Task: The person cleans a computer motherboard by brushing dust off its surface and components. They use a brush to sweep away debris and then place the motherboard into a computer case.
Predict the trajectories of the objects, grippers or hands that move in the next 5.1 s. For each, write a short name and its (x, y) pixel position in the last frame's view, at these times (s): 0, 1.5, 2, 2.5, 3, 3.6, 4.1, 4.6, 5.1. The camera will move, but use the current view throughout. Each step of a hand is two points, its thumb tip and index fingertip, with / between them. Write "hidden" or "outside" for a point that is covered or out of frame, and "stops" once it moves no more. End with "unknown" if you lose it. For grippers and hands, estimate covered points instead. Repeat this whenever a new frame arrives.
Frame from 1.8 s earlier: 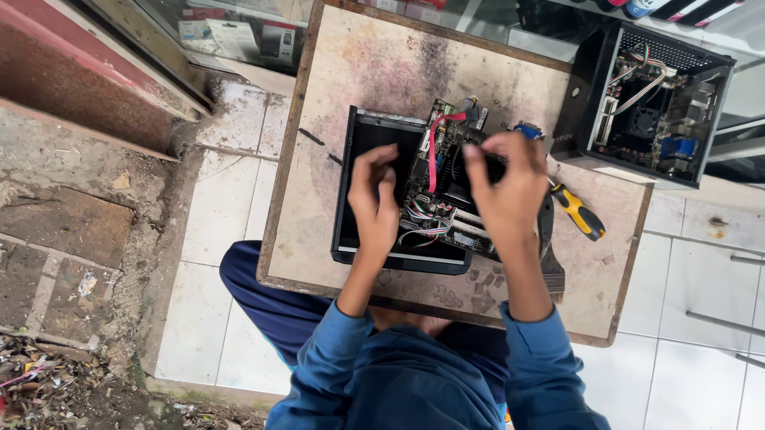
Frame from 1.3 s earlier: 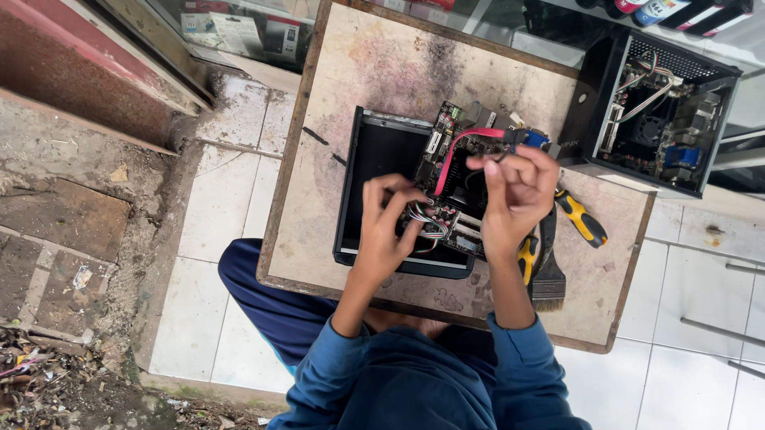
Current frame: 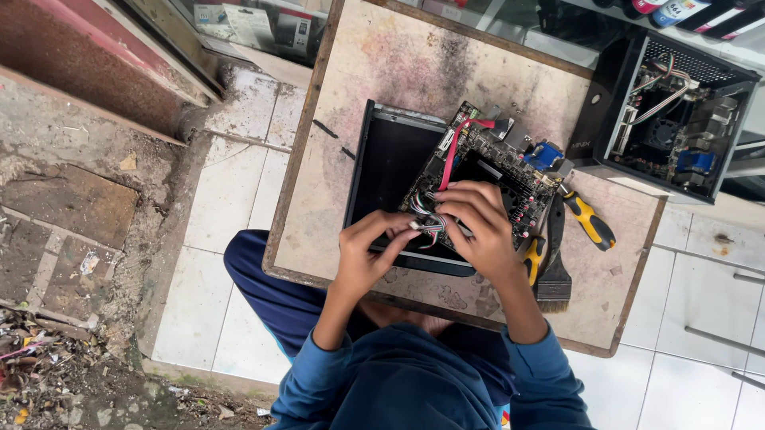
bundle of thin multicolored wires: (426, 220) (406, 222) (405, 223) (404, 224) (404, 224) (403, 224) (397, 222) (425, 220) (427, 217)
left hand: (417, 231)/(417, 219) (399, 213)/(401, 198) (398, 214)/(401, 199) (397, 214)/(400, 199) (397, 214)/(400, 198) (400, 213)/(404, 199) (398, 211)/(404, 198) (403, 204)/(405, 198) (393, 193)/(402, 199)
right hand: (439, 210)/(437, 213) (408, 210)/(407, 212) (403, 211)/(404, 213) (406, 215)/(404, 215) (402, 210)/(399, 212) (402, 215)/(410, 220) (402, 212)/(407, 220) (543, 215)/(571, 202) (539, 201)/(557, 182)

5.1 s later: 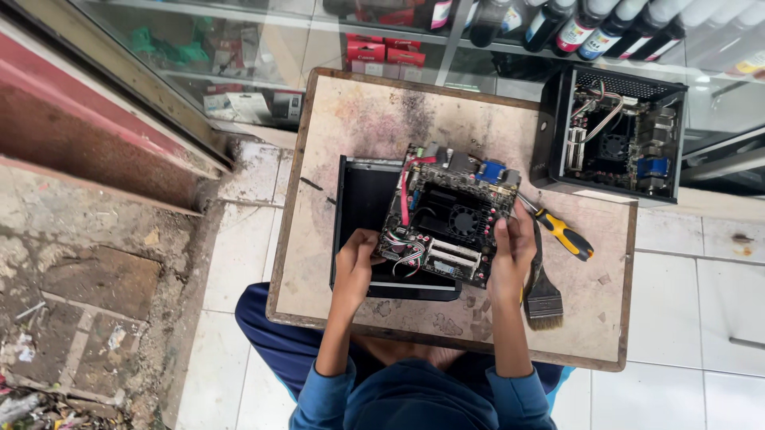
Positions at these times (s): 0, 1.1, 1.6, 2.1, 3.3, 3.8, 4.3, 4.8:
black-handled paintbrush: (539, 277) (539, 261) (586, 257) (467, 284) (421, 288) (519, 194) (544, 198) (493, 187)
bundle of thin multicolored wires: (404, 251) (390, 252) (364, 257) stops
left hand: (369, 234)/(381, 238) (396, 240)/(378, 216) (381, 249)/(388, 224) (386, 242)/(391, 219) (384, 244)/(388, 218) stops
right hand: (503, 223)/(516, 203) (534, 274)/(552, 259) (589, 256)/(589, 257) (444, 284)/(459, 277) (403, 289)/(408, 282) (507, 182)/(516, 182) (527, 184)/(526, 183) (478, 192)/(462, 187)

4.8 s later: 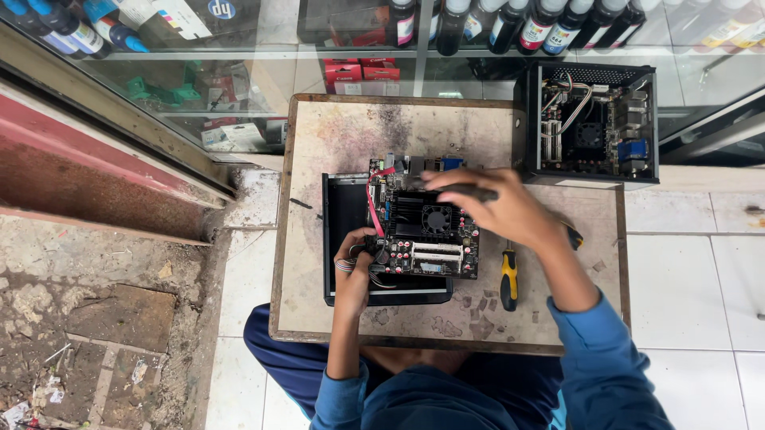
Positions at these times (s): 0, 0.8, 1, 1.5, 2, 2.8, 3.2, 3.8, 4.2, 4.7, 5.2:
black-handled paintbrush: (454, 189) (515, 160) (548, 164) (542, 226) (533, 262) (549, 247) (477, 211) (515, 199) (499, 212) (489, 218) (431, 325)
red SATA cable: (371, 199) (371, 199) (371, 199) (371, 199) (371, 199) (379, 195) (383, 211) (374, 229) (371, 273) (352, 276) (358, 264)
bundle of thin multicolored wires: (347, 264) (346, 265) (345, 266) (346, 268) (347, 268) (381, 269) stops
left hand: (371, 257)/(375, 232) (372, 255)/(376, 230) (370, 256)/(376, 232) (371, 260)/(377, 234) (371, 259)/(376, 234) (380, 187)/(377, 179) (340, 194)/(391, 189) (391, 232)/(365, 214) (371, 283)/(382, 299) (354, 253)/(331, 227) (351, 253)/(371, 236)
right hand: (446, 194)/(430, 191) (497, 183)/(517, 196) (525, 161)/(535, 150) (514, 212)/(521, 209) (511, 250)/(514, 250) (544, 244)/(545, 228) (472, 208)/(465, 200) (500, 200)/(494, 195) (479, 210)/(478, 202) (469, 210)/(463, 213) (425, 338)/(404, 326)

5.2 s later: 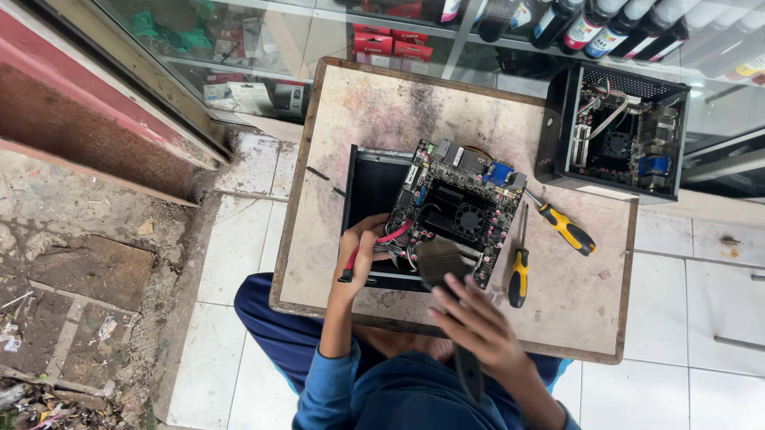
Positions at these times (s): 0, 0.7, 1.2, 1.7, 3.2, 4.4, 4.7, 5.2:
black-handled paintbrush: (458, 313) (483, 306) (469, 211) (449, 163) (441, 110) (519, 188) (553, 209) (597, 255)
right hand: (448, 325)/(431, 310) (467, 321)/(457, 302) (459, 217)/(448, 202) (434, 174)/(426, 164) (420, 118)/(423, 113) (508, 187)/(502, 182) (539, 204)/(534, 202) (607, 230)/(592, 251)

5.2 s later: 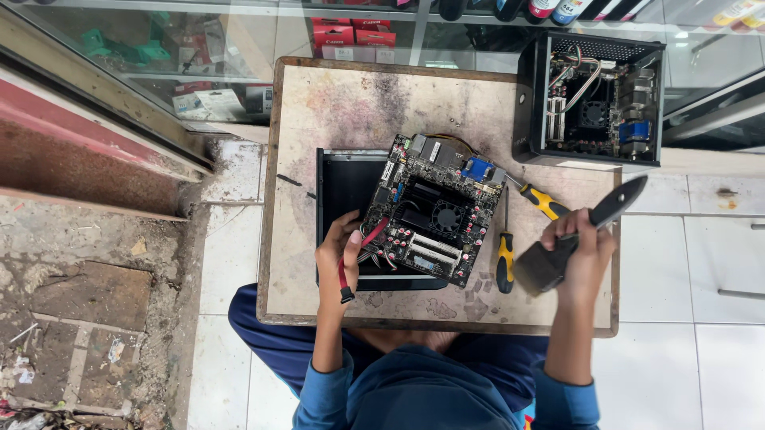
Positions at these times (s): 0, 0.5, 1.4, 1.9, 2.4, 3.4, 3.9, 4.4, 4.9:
black-handled paintbrush: (576, 236) (507, 241) (532, 274) (473, 270) (500, 271) (440, 286) (516, 265) (541, 259) (548, 234)
left hand: (353, 230)/(358, 213) (344, 233)/(366, 222) (343, 235)/(366, 222) (345, 236)/(367, 222) (347, 236)/(367, 223) (340, 235)/(365, 227) stops
right hand: (584, 210)/(570, 233) (510, 227)/(491, 236) (541, 265)/(526, 269) (463, 285)/(432, 248) (497, 289)/(477, 263) (421, 296)/(420, 263) (510, 274)/(486, 258) (533, 258)/(519, 248) (544, 220)/(550, 216)

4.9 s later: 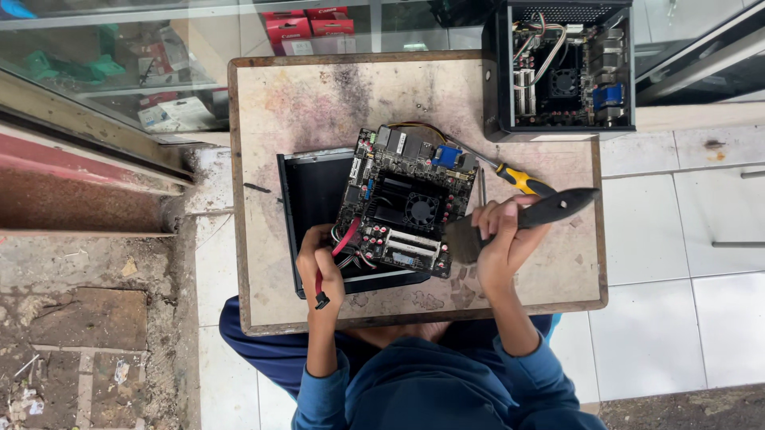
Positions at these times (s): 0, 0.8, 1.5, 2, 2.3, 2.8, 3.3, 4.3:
black-handled paintbrush: (518, 219) (519, 199) (460, 146) (523, 193) (522, 211) (525, 220) (530, 209) (396, 136)
right hand: (513, 204)/(517, 199) (509, 182)/(511, 182) (466, 148)/(440, 135) (533, 194)/(498, 190) (528, 202)/(525, 195) (528, 210)/(524, 209) (533, 199)/(535, 191) (383, 143)/(373, 137)

